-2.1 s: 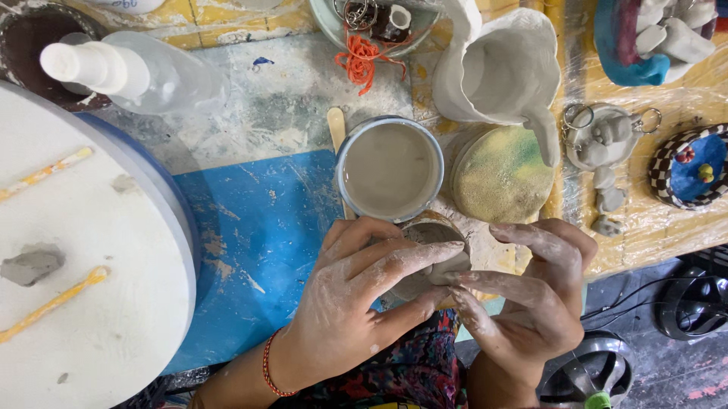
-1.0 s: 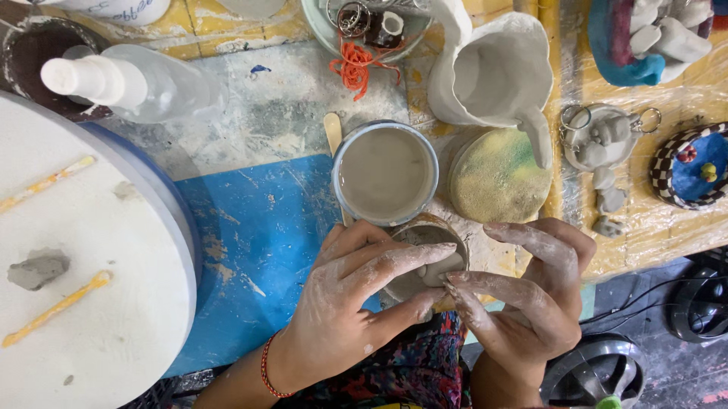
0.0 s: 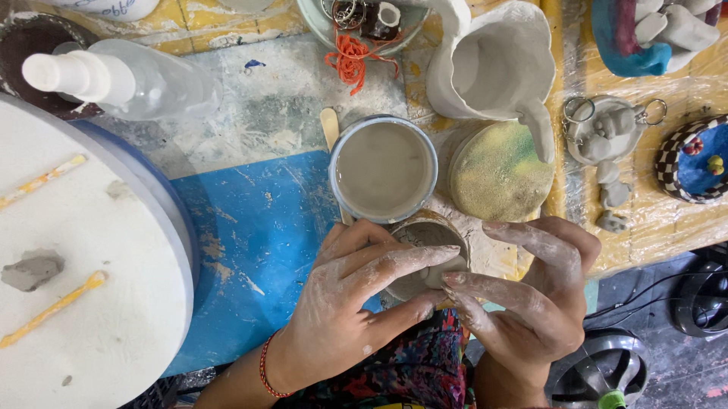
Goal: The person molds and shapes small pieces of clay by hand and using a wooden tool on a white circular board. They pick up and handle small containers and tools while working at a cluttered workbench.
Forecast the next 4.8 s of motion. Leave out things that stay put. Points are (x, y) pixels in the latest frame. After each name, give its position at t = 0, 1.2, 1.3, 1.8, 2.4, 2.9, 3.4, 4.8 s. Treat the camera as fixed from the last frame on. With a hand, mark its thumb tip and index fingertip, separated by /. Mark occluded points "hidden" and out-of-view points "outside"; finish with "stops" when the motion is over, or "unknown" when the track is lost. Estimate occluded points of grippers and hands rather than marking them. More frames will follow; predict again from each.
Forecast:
small rounded gray clay figure: (446, 270) (444, 271) (444, 270) (443, 271) (444, 270) (442, 272) (440, 277) (315, 288)
left hand: (432, 309)/(443, 252) (433, 307)/(441, 252) (432, 308)/(440, 253) (436, 307)/(441, 253) (441, 309)/(443, 251) (431, 312)/(436, 250) (438, 319)/(435, 254) (326, 324)/(295, 275)
right hand: (432, 290)/(461, 272) (433, 292)/(460, 271) (438, 297)/(466, 273) (443, 295)/(473, 281) (454, 290)/(477, 277) (460, 333)/(482, 306) (469, 341)/(486, 310) (268, 348)/(288, 335)

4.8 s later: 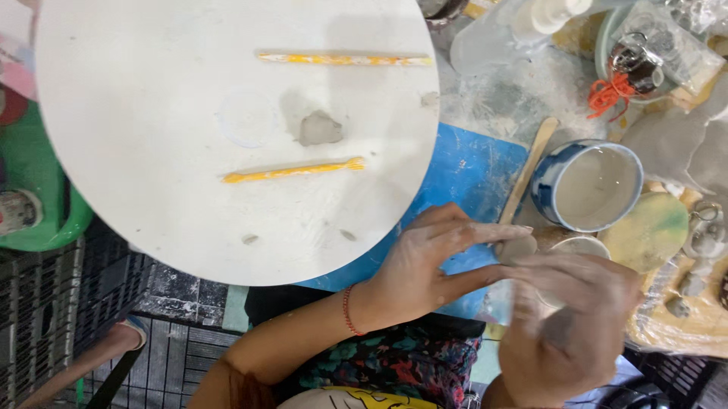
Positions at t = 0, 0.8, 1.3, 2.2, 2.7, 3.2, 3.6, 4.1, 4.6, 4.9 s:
small rounded gray clay figure: (518, 249) (529, 261) (526, 256) (524, 256) (526, 257) (552, 284) (581, 298) (582, 291) (581, 290) (576, 300)
left hand: (500, 282)/(514, 231) (517, 288)/(530, 239) (515, 282)/(533, 235) (517, 283)/(530, 233) (517, 284)/(531, 235) (543, 313)/(564, 264) (563, 316)/(601, 284) (565, 320)/(593, 271) (567, 322)/(590, 265) (562, 332)/(584, 276)
right hand: (516, 274)/(523, 272) (684, 381)/(645, 359) (617, 310)/(625, 313) (588, 283)/(597, 276) (576, 282)/(602, 292) (635, 336)/(590, 313) (591, 367)/(568, 317) (590, 352)/(580, 324) (558, 311)/(597, 331) (541, 323)/(567, 334)

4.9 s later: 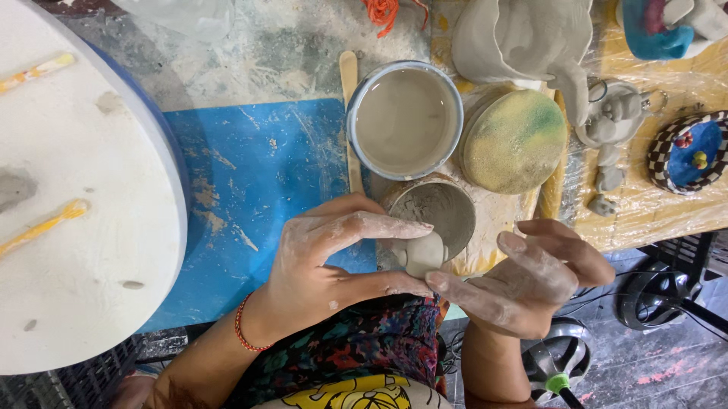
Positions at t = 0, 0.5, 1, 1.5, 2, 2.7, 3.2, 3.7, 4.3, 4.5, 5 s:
small rounded gray clay figure: (422, 254) (420, 259) (416, 261) (417, 269) (416, 265) (399, 237) (246, 360) (40, 361) (8, 342) (5, 346) (36, 339)
left hand: (421, 294)/(419, 225) (416, 295)/(415, 232) (410, 299)/(409, 230) (407, 309)/(414, 240) (406, 305)/(408, 237) (397, 271)/(393, 213) (271, 380)/(218, 346) (87, 374)/outside (55, 365)/outside (50, 361)/outside (5, 389)/outside
right hand: (423, 281)/(440, 289) (438, 307)/(460, 297) (439, 270)/(468, 268) (420, 302)/(448, 300) (464, 280)/(480, 273) (432, 232)/(448, 231) (365, 260)/(409, 279) (127, 324)/(103, 300) (123, 310)/(100, 302) (102, 332)/(76, 317) (95, 337)/(62, 328)

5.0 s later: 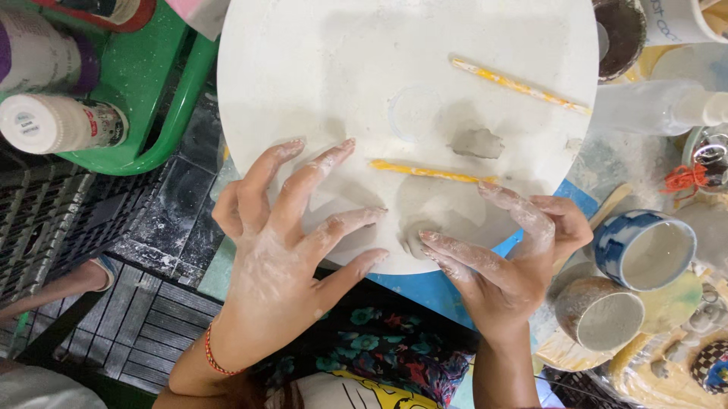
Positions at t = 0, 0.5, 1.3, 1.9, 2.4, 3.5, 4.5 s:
left hand: (382, 257)/(375, 217) (365, 240)/(370, 226) (391, 223)/(401, 203) (387, 215)/(403, 201) (389, 218)/(400, 201) (378, 220)/(392, 206) (399, 227)/(399, 190)
right hand: (418, 254)/(432, 240) (428, 249)/(443, 237) (428, 251)/(443, 239) (426, 255)/(443, 242) (425, 253)/(443, 241) (434, 254)/(446, 233) (469, 229)/(490, 226)

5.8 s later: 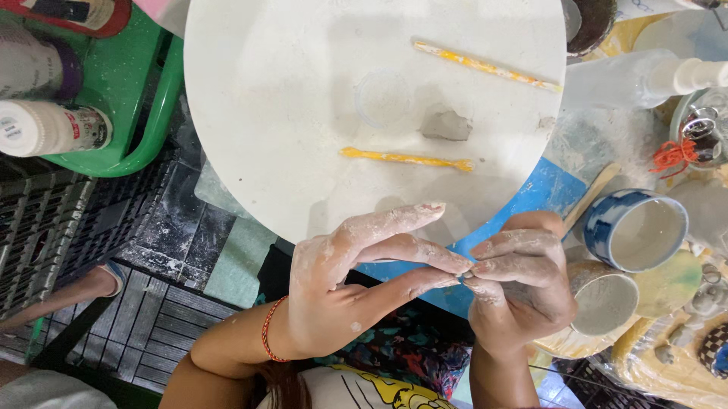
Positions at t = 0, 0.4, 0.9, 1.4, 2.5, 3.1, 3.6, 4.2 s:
rough lump of gray clay: (446, 126) (446, 126) (446, 126) (446, 126) (446, 126) (446, 126) (453, 138) (454, 140)
left hand: (436, 276)/(415, 219) (406, 245)/(378, 183) (388, 223)/(378, 175) (383, 218)/(372, 176) (392, 215)/(388, 164) (392, 193)/(393, 152) (421, 166)/(449, 118) (421, 162)/(446, 123)
right hand: (461, 272)/(482, 265) (451, 223)/(469, 220) (438, 226)/(449, 216) (425, 232)/(438, 216) (513, 165)/(524, 160) (475, 164)/(498, 126) (466, 159)/(472, 148) (482, 149)/(489, 147)

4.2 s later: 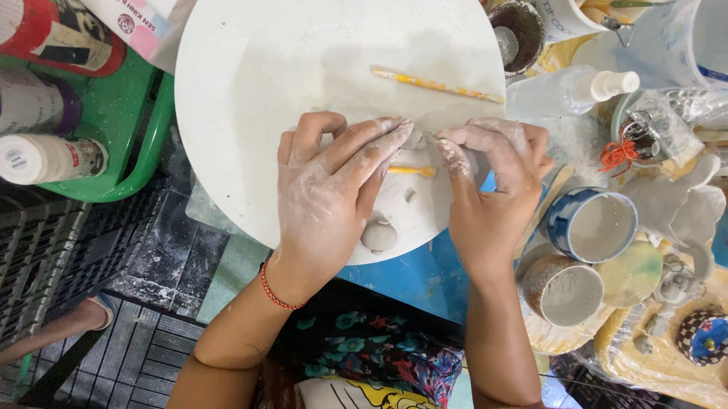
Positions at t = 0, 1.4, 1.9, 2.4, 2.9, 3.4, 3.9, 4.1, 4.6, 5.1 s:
rough lump of gray clay: (412, 140) (404, 136) (404, 136) (403, 134) (406, 136) (406, 137) (397, 136) stops
left hand: (389, 163)/(406, 126) (432, 213)/(447, 192) (414, 154)/(408, 141) (386, 130)/(404, 113) (392, 145)/(410, 118) (385, 151)/(408, 117) (379, 211)/(381, 165) (396, 271)/(416, 265) (368, 189)/(374, 175) (393, 179)/(393, 162)
right hand: (445, 150)/(450, 148) (464, 216)/(467, 215) (491, 249)/(506, 244) (493, 261)/(508, 270) (533, 264)/(539, 267) (585, 258)/(597, 259) (600, 238)/(608, 229) (597, 237)/(609, 228) (601, 253)/(613, 249) (592, 263)/(603, 260)

